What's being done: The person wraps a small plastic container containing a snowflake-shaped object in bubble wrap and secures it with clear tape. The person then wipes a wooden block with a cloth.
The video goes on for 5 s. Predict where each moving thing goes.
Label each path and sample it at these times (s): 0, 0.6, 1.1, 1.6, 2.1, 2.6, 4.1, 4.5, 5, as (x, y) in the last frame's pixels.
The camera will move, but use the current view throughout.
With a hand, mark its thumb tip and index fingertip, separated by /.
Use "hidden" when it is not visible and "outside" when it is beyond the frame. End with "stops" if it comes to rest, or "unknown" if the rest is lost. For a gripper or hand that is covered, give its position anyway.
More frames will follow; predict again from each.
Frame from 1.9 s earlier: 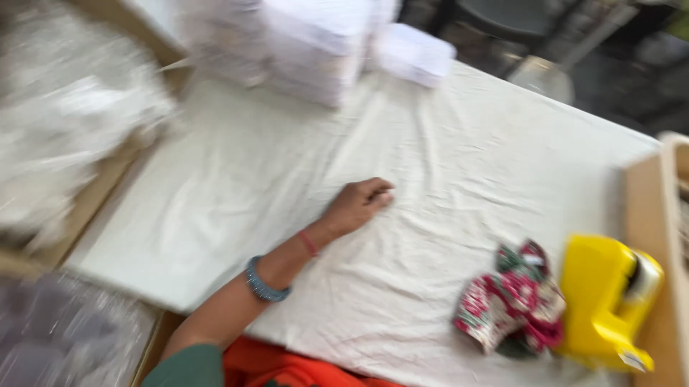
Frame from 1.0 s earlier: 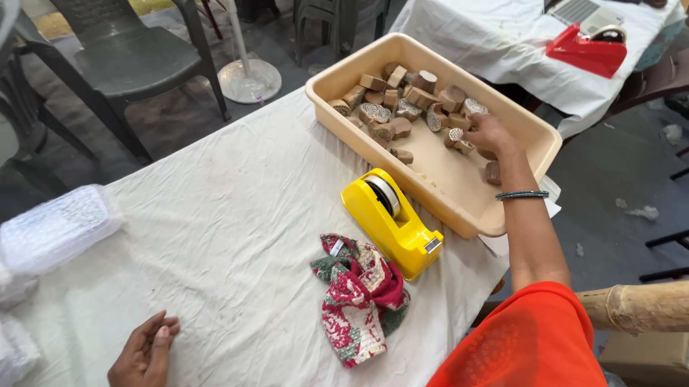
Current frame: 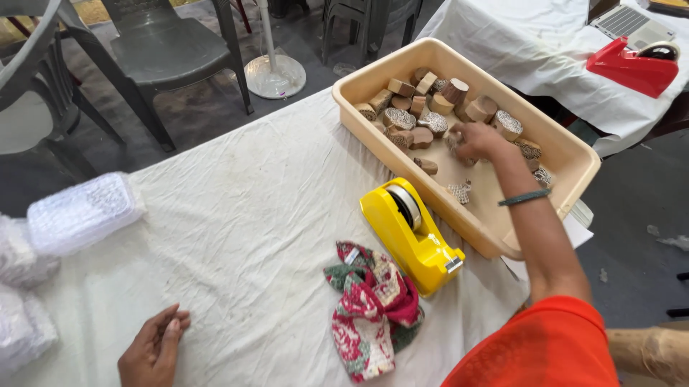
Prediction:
oblong carved wooden printing block: (458, 144) (277, 310) (239, 318) (224, 314) (236, 328) (234, 327) (235, 323) (241, 329) (224, 330)
pink and green patterned cloth: (372, 307) (372, 307) (367, 296) (243, 341) (262, 311) (279, 296) (264, 323) (290, 277) (263, 333)
left hand: (173, 324)/(175, 309) (223, 317)/(266, 294) (207, 316)/(233, 297) (192, 325)/(220, 297) (208, 324)/(231, 296) (185, 329)/(234, 307) (212, 320)/(232, 319) (214, 322)/(250, 325) (188, 320)/(224, 316)
right hand: (453, 143)/(460, 126) (286, 291)/(276, 270) (361, 312)/(353, 290) (240, 368)/(227, 361) (256, 323)/(248, 317) (268, 303)/(262, 285) (260, 349)/(259, 335) (285, 284)/(276, 269) (259, 368)/(250, 358)

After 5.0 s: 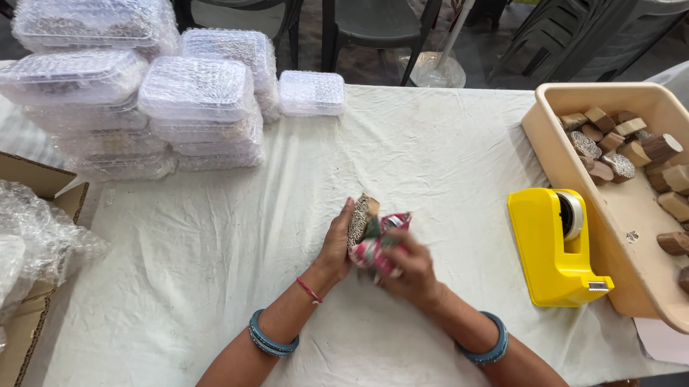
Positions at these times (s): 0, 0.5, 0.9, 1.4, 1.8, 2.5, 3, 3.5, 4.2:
oblong carved wooden printing block: (362, 223) (372, 229) (363, 213) (357, 213) (379, 229) (359, 215) (379, 227) (383, 234) (361, 214)
pink and green patterned cloth: (381, 245) (405, 227) (409, 227) (378, 247) (408, 223) (376, 243) (401, 233) (411, 233) (380, 255)
left hand: (346, 198)/(370, 211) (385, 220)/(377, 214) (358, 206)/(357, 192) (347, 199)/(363, 196) (374, 212)/(390, 213) (353, 206)/(374, 216) (390, 233)/(387, 212) (389, 255)/(393, 213) (354, 202)/(359, 182)
right hand: (377, 264)/(380, 250) (396, 225)/(399, 204) (399, 225)/(400, 209) (374, 265)/(367, 249) (403, 224)/(404, 209) (381, 253)/(380, 235) (408, 228)/(403, 212) (412, 223)/(407, 213) (376, 275)/(375, 248)

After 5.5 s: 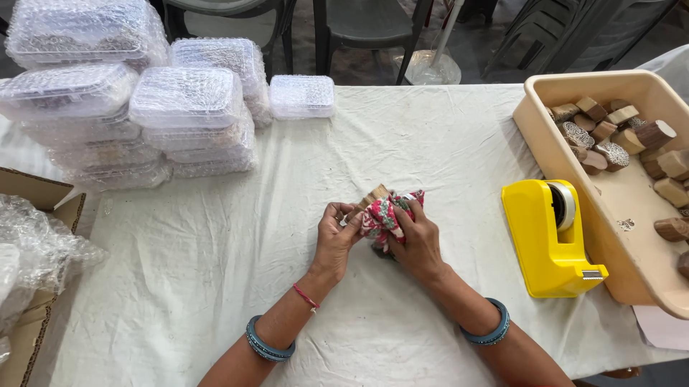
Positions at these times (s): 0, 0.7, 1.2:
oblong carved wooden printing block: (371, 202) (363, 207) (374, 219)
pink and green patterned cloth: (390, 218) (482, 244) (492, 241)
left hand: (359, 213)/(352, 208) (347, 205)/(351, 206) (370, 231)/(367, 204)
right hand: (386, 232)/(390, 208) (484, 263)/(491, 226) (388, 224)/(387, 195)

